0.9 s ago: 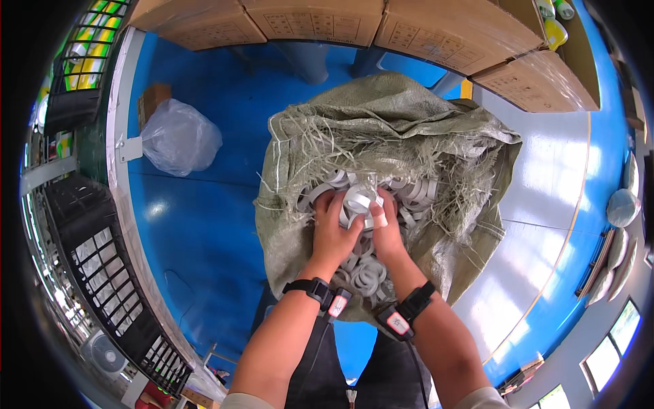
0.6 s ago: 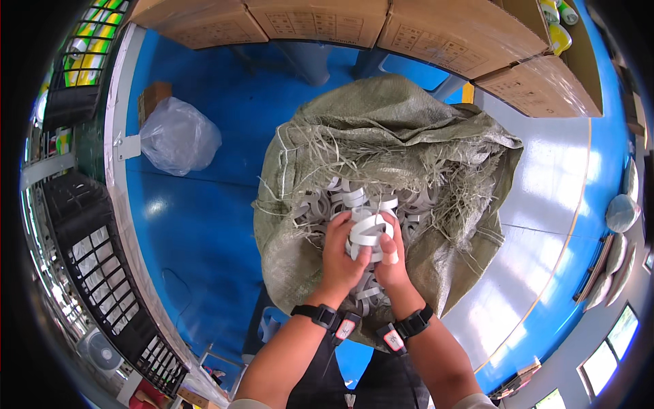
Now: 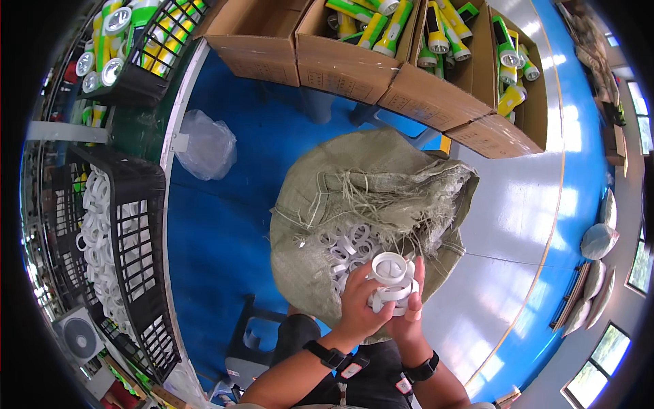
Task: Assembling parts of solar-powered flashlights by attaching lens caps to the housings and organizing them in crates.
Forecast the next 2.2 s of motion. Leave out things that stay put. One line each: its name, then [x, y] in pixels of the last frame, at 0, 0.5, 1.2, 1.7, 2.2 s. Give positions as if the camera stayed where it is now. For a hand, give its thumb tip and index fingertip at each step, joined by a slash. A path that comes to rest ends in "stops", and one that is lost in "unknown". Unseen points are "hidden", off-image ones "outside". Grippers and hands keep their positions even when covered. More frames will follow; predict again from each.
green woven sack: [370, 220] [372, 226] [364, 238] [371, 231] [372, 230]
left hand: [394, 298]/[384, 277] [331, 290]/[333, 264] [324, 324]/[323, 314] [316, 291]/[311, 281] [349, 271]/[336, 252]
right hand: [417, 291]/[412, 259] [387, 295]/[381, 276] [366, 306]/[362, 295] [390, 268]/[396, 255] [369, 259]/[365, 253]

